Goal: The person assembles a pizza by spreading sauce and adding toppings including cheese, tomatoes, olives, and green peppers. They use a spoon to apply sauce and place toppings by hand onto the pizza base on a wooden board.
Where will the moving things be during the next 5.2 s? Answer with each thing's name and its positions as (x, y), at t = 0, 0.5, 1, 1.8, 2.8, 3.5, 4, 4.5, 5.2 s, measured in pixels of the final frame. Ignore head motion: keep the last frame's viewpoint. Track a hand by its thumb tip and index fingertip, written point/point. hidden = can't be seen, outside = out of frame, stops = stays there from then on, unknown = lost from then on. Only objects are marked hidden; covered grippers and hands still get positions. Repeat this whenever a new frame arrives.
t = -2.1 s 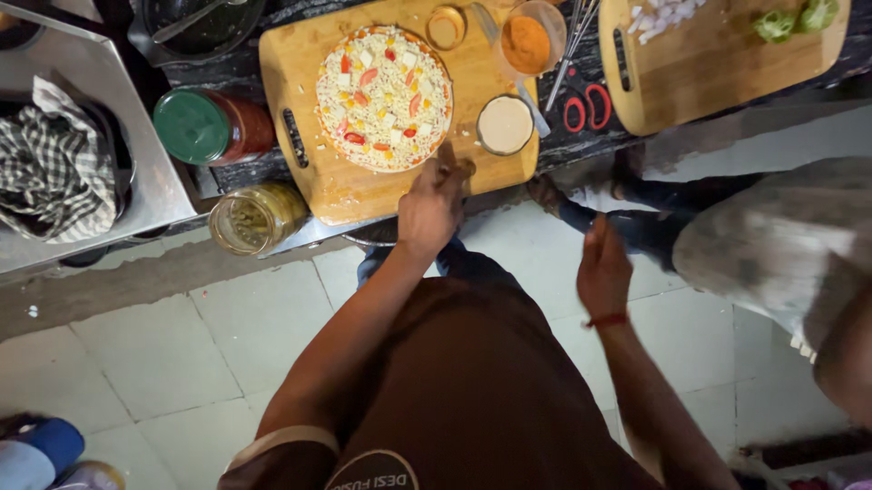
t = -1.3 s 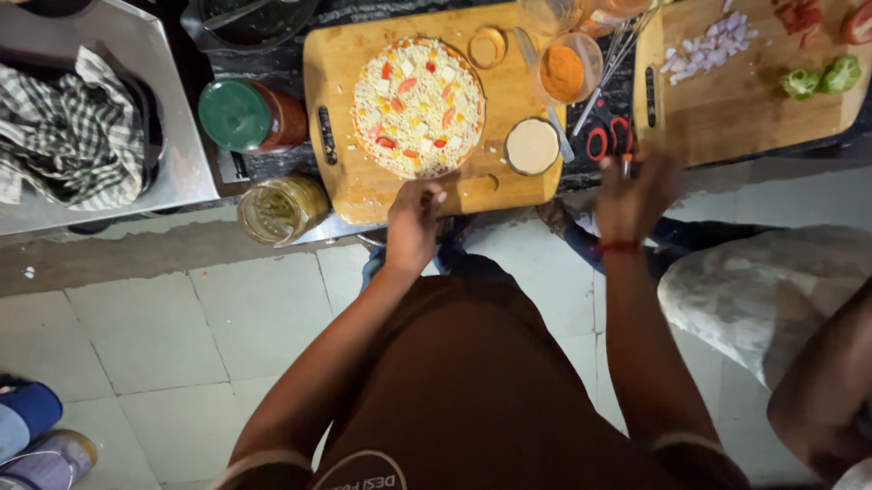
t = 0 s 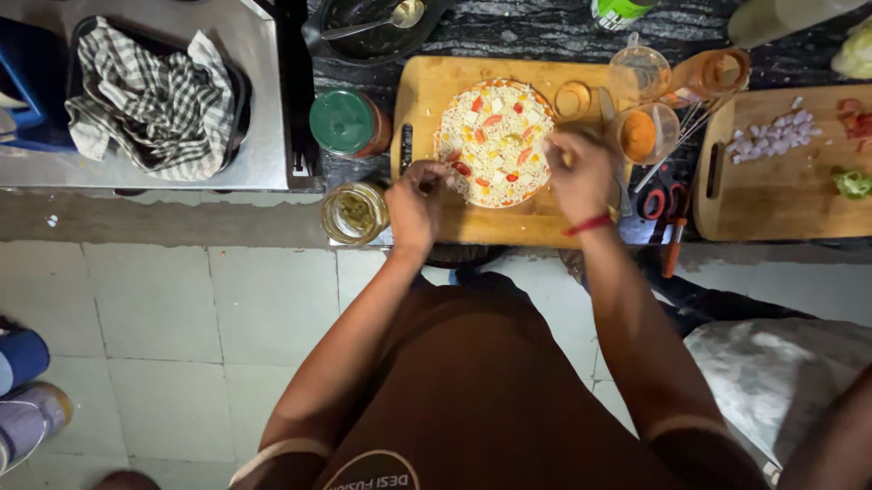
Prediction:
orange-handled knife: (677, 235) (677, 235) (677, 235) (677, 235) (677, 235) (677, 235) (689, 233) (700, 258) (588, 276)
left hand: (448, 177)/(442, 169) (453, 133)/(454, 124) (391, 285)/(384, 272) (322, 298)/(312, 285) (304, 276)/(295, 265) (351, 294)/(343, 279) (490, 250)/(490, 238) (542, 233)/(539, 219) (553, 235)/(561, 220)
right hand: (542, 142)/(545, 137) (580, 238)/(584, 231) (637, 237)/(643, 230) (389, 216)/(376, 202) (379, 221)/(372, 211) (584, 236)/(586, 224) (662, 241)/(690, 235) (633, 315)/(643, 304) (571, 323)/(576, 310)

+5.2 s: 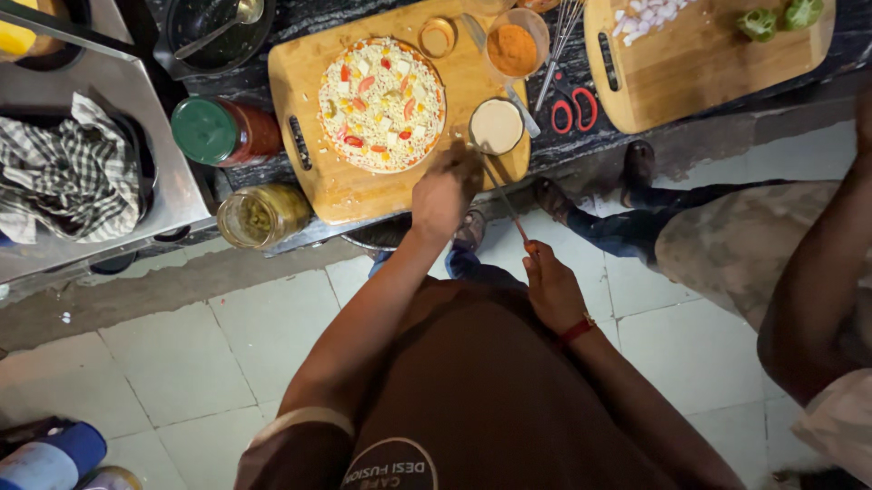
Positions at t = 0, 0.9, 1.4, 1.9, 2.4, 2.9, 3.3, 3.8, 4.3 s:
orange-handled knife: (507, 204) (567, 139) (600, 103) (588, 36) stops
pickled jalapeño slice: (463, 163) (467, 168) (472, 171) (456, 180) (399, 209) (387, 213) (393, 179) (400, 136) (380, 155)
left hand: (475, 178)/(477, 160) (471, 175)/(470, 162) (463, 204)/(471, 183) (454, 210)/(464, 184) (400, 209)/(391, 203) (389, 216)/(381, 208) (398, 185)/(383, 178) (400, 155)/(394, 139) (397, 234)/(382, 215)
right hand: (526, 259)/(529, 245) (538, 267)/(538, 252) (592, 170)/(614, 141) (516, 171)/(520, 156) (481, 172)/(481, 164) (424, 61)/(414, 54) (487, 167)/(491, 158) (486, 206)/(491, 192) (486, 180)/(491, 171)

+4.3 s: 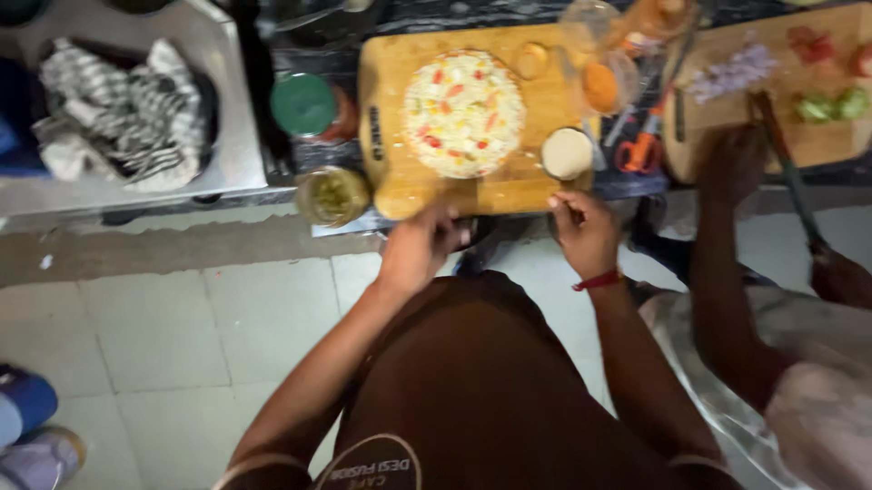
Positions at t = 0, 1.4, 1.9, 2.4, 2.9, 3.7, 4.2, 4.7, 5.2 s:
glass jar of pickled jalapeños: (332, 196) (321, 211) (317, 226) (308, 223) (305, 213) (474, 20) outside outside outside
wide green jar lid with cream inside: (567, 152) (368, 206) (289, 228) (264, 224) (287, 206) outside outside outside outside
black olive jar with green label: hidden hidden hidden hidden hidden outside outside (655, 88) (576, 204)
small green jar lid with white inside: hidden hidden hidden hidden hidden outside outside (650, 74) (604, 200)
left hand: (456, 235)/(446, 214) (379, 235)/(330, 175) (371, 238)/(349, 190) (355, 220)/(348, 183) (357, 230)/(334, 191) (500, 55)/outside (525, 16)/outside (547, 152)/(514, 80) (597, 201)/(596, 174)
right hand: (551, 201)/(557, 194) (394, 230)/(416, 187) (343, 254)/(298, 209) (299, 228)/(287, 189) (308, 254)/(296, 219) outside outside (611, 94)/(688, 19) (578, 197)/(611, 176)

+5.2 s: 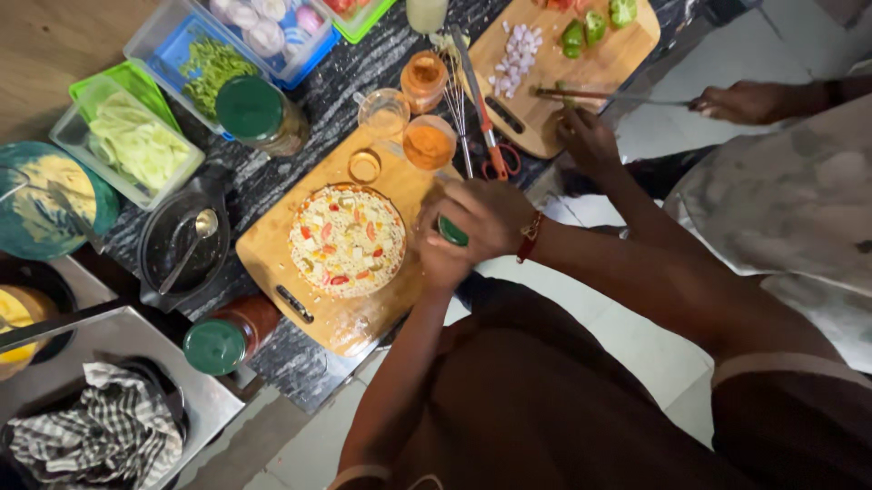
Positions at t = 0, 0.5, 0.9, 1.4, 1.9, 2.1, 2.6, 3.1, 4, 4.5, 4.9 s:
black olive jar with green label: (448, 234) (460, 217) (469, 217) (466, 215) (462, 216) (460, 218) (457, 221) (457, 222) (424, 234) stops
small green jar lid with white inside: (452, 229) (476, 190) (490, 168) (454, 170) stops
black olive slices: hidden hidden hidden hidden hidden hidden hidden hidden (299, 313) (321, 261) (325, 237)
left hand: (465, 217)/(450, 198) (487, 230)/(454, 194) (490, 223)/(454, 188) (478, 227)/(450, 195) (483, 230)/(452, 198) (484, 226)/(455, 197) (481, 230)/(450, 193) (478, 233)/(446, 191) (357, 391)/(350, 384) (345, 415)/(338, 410) (344, 416)/(338, 409)
right hand: (431, 241)/(443, 209) (480, 176)/(467, 156) (495, 144)/(495, 156) (487, 218)/(479, 206) (477, 211)/(471, 209) (477, 215)/(477, 211) (476, 213)/(471, 205) (488, 222)/(483, 211) (417, 233)/(417, 214) (380, 215)/(382, 204) (385, 191)/(392, 184)

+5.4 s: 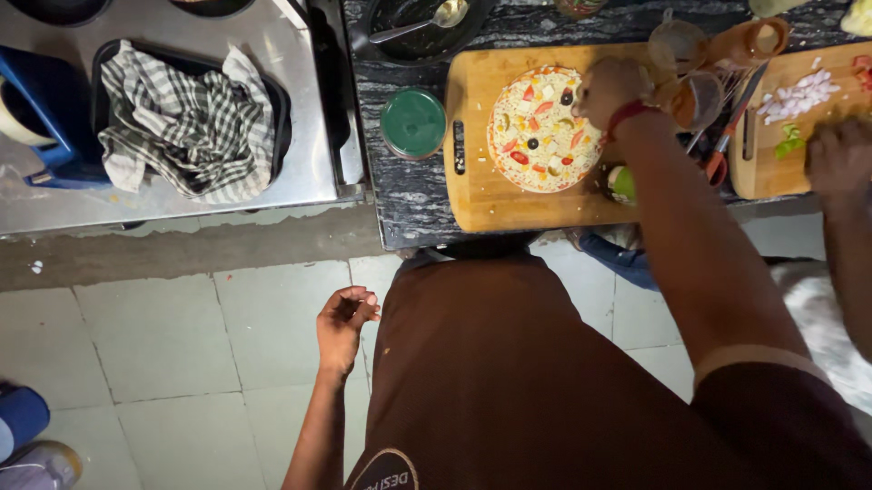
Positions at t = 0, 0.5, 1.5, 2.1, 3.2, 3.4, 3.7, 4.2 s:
black olive jar with green label: (627, 184) (627, 184) (627, 184) (627, 184) (587, 207) (601, 174) (625, 118) (672, 5)
small green jar lid with white inside: (653, 149) (653, 149) (653, 149) (653, 149) (614, 201) (623, 159) (637, 95) outside
black olive slices: (578, 109) (532, 140) stops
chopped green pepper pieces: (790, 140) (790, 140) (790, 140) (790, 140) (790, 140) (790, 140) (790, 140) (753, 141)
left hand: (373, 299)/(366, 290) (373, 294)/(367, 286) (386, 280)/(379, 270) (555, 245)/(550, 198) (596, 215)/(593, 171) (594, 215)/(601, 176) (604, 196)/(607, 161) (678, 47)/outside
right hand: (574, 111)/(587, 101) (590, 146)/(602, 135) (676, 186)/(688, 172) (658, 203)/(665, 195) (619, 193)/(615, 173) (600, 229)/(608, 197) (610, 164)/(633, 131) (735, 160)/(753, 136)

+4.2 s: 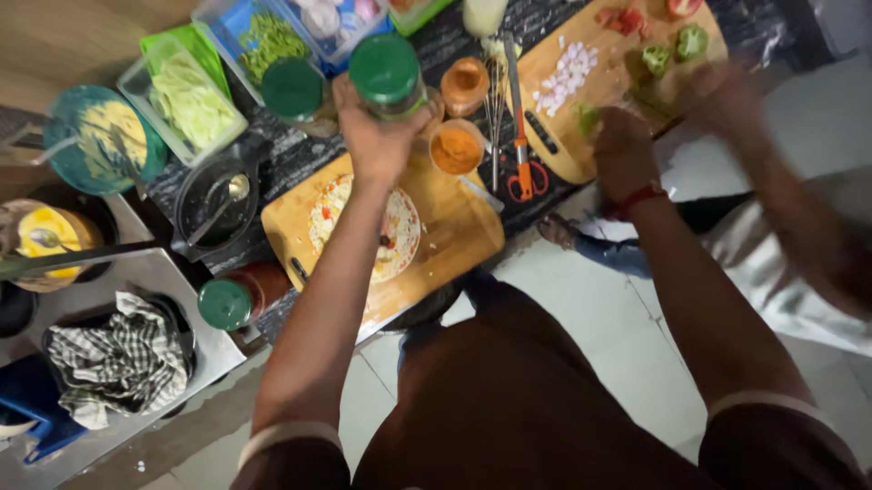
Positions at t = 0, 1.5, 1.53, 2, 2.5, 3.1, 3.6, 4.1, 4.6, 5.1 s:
black olive jar with green label: (390, 90) (453, 37) (453, 37) (453, 37) (453, 37) (453, 37) (453, 37) (453, 37) (453, 37) hidden
chopped green pepper pieces: (590, 120) hidden hidden (406, 308) (397, 298) (382, 304) (375, 295) (358, 312) (340, 329) (366, 285)
left hand: (430, 106)/(383, 71) (476, 237)/(501, 243) (472, 237)/(500, 242) (402, 284)/(421, 280) (394, 299)/(401, 285) (380, 307)/(385, 295) (374, 299)/(376, 289) (366, 289)/(376, 278) (302, 309)/(354, 285) (377, 313)/(386, 297)
right hand: (590, 140)/(595, 111) (571, 154)/(577, 147) (563, 173)/(566, 164) (419, 290)/(412, 285) (420, 256)/(427, 242) (391, 213)/(395, 191) (379, 243)/(375, 232) (415, 202)/(412, 195) (387, 254)/(375, 250) (404, 301)/(395, 294)

